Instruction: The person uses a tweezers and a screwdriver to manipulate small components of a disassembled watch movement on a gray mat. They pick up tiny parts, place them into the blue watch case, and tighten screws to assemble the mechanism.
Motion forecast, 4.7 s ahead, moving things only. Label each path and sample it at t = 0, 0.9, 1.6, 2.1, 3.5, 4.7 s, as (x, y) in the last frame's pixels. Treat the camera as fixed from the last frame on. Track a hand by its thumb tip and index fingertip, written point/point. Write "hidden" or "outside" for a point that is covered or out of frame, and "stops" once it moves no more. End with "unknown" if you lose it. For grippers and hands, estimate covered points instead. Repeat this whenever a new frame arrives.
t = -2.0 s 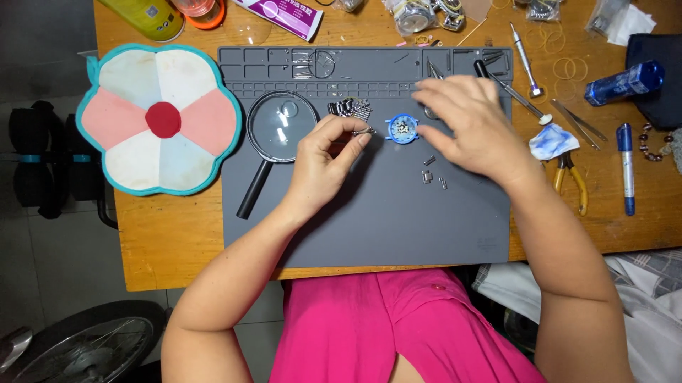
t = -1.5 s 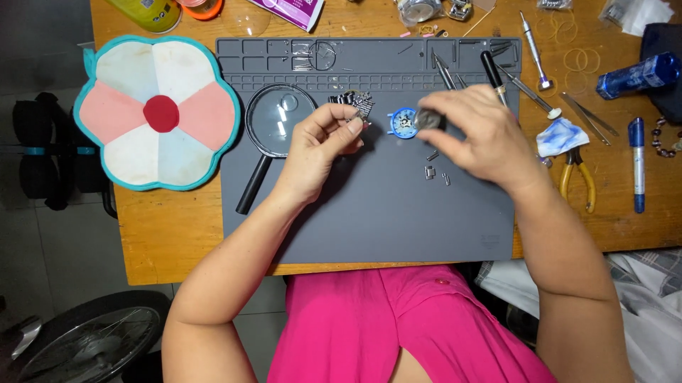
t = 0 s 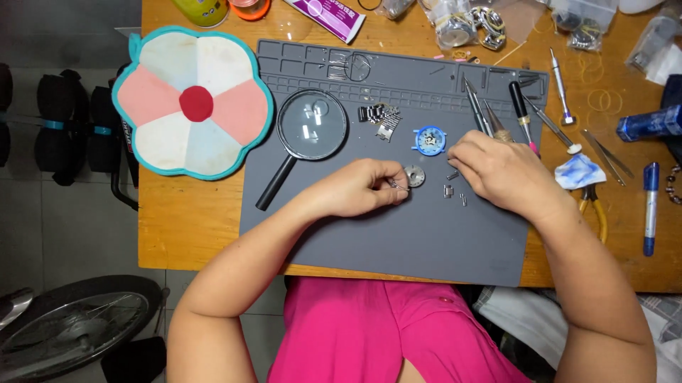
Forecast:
short metal watch band piece: (396, 185) (399, 163) (409, 168) (409, 169) hidden (420, 171)
twine-wrapped pointed metal tool: (496, 122) (496, 122) (496, 122) (496, 122) (496, 122) (515, 143)
left hand: (404, 193)/(406, 194) (402, 170)/(405, 168) (414, 175)/(415, 171) (408, 173)/(412, 166) (415, 172)/(423, 168) (417, 175)/(415, 174)
right hand: (456, 161)/(459, 160) (383, 85)/(392, 88) (432, 157)/(429, 154) (419, 158)/(415, 163) (422, 164)/(422, 168) (510, 142)/(522, 140)

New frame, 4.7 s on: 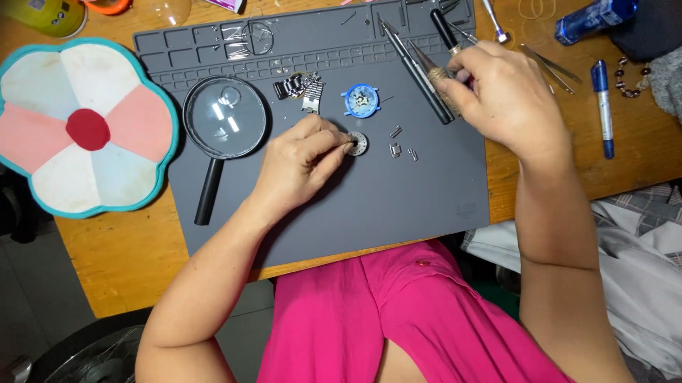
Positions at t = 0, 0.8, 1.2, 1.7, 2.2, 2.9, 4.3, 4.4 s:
twine-wrapped pointed metal tool: (440, 83) (401, 106) (415, 78) (382, 124) (366, 134) (386, 124) (388, 124) (372, 127)
right hand: (441, 80)/(454, 74) (376, 124)/(375, 105) (394, 101)/(400, 70) (363, 144)/(372, 112) (351, 148)/(354, 121) (363, 141)/(357, 118) (361, 141)/(361, 111) (357, 143)/(354, 117)

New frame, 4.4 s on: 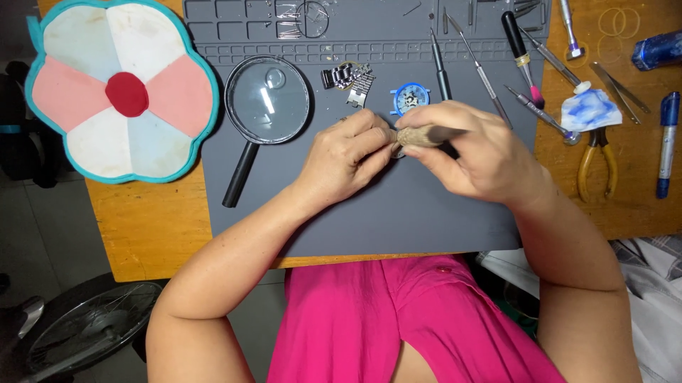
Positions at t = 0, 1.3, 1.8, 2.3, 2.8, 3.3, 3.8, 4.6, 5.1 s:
short metal watch band piece: hidden hidden (395, 144) (393, 141) (391, 139) (390, 138) (388, 138) (380, 144) (388, 133)
twine-wrapped pointed metal tool: (426, 135) (425, 136) (520, 87) (420, 138) (425, 133) (429, 129) (421, 132) (455, 124) (447, 126)
left hand: (392, 141)/(389, 147) (391, 143)/(387, 146) (395, 143)/(392, 146) (394, 142)/(391, 144) (390, 142)/(392, 141) (387, 138)/(391, 137) (386, 139)/(390, 137) (387, 159)/(388, 138) (387, 137)/(394, 130)
right hand: (408, 151)/(410, 123) (408, 151)/(409, 123) (491, 104)/(500, 81) (406, 137)/(403, 133) (407, 134)/(407, 130) (412, 129)/(412, 129) (405, 132)/(405, 132) (420, 125)/(425, 131) (420, 119)/(421, 124)

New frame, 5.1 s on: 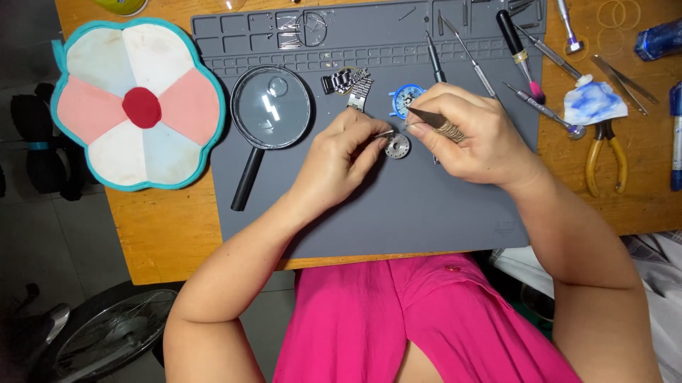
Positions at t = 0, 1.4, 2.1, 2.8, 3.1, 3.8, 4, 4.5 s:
short metal watch band piece: (385, 134) hidden hidden hidden hidden hidden hidden (399, 138)
twine-wrapped pointed metal tool: (440, 124) (416, 135) (415, 136) (436, 134) (417, 131) (431, 125) (435, 123) (436, 129)
left hand: (383, 138)/(390, 131) (386, 141)/(388, 142) (394, 141)/(394, 143) (393, 144)/(390, 145) (394, 144)/(395, 139) stops
right hand: (413, 119)/(414, 124) (401, 130)/(403, 133) (401, 133)/(403, 137) (397, 143)/(407, 123) (395, 141)/(405, 125) (396, 136)/(409, 117) (400, 130)/(410, 112) (413, 133)/(410, 132)

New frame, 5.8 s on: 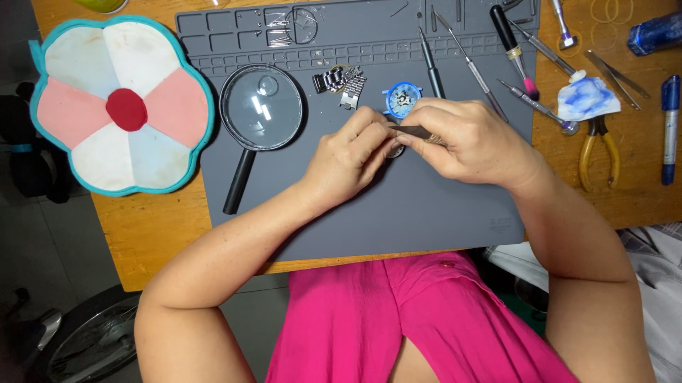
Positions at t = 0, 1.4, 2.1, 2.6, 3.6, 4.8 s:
twine-wrapped pointed metal tool: (422, 133) (472, 112) (424, 130) (442, 152) (498, 103) (439, 110)
left hand: (393, 139)/(392, 139) (401, 144)/(390, 150) (394, 145)/(386, 148) (394, 143)/(386, 148) (401, 140)/(387, 147) (383, 134)/(388, 123)
right hand: (403, 131)/(401, 134) (480, 45)/(469, 85) (407, 147)/(423, 122) (413, 156)/(429, 134) (476, 120)/(476, 97) (415, 121)/(415, 124)

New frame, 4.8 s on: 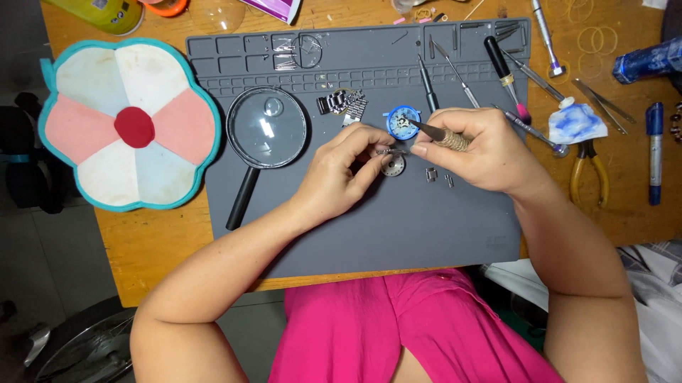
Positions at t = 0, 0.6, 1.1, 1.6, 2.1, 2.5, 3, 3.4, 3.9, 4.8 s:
short metal watch band piece: (382, 150) (384, 136) (385, 151) (390, 153) (388, 153) (397, 163) hidden hidden hidden (398, 156)
twine-wrapped pointed metal tool: (440, 135) (459, 118) (463, 125) (447, 135) (446, 136) (435, 149) (423, 159) (423, 156) (419, 165) (441, 172)
left hand: (386, 156)/(392, 146) (380, 138)/(384, 132) (381, 150)/(390, 138) (383, 157)/(394, 150) (388, 158)/(391, 152) (397, 164)/(399, 162) (392, 162)/(391, 164) (392, 163)/(390, 162) (394, 169)/(389, 165) (398, 176)/(403, 140)
right hand: (417, 145)/(417, 148) (443, 132)/(439, 129) (428, 132)/(429, 139) (424, 133)/(426, 140) (422, 135)/(421, 141) (413, 144)/(415, 150) (405, 154)/(405, 157) (408, 152)/(405, 155) (410, 159)/(407, 161) (423, 149)/(425, 156)

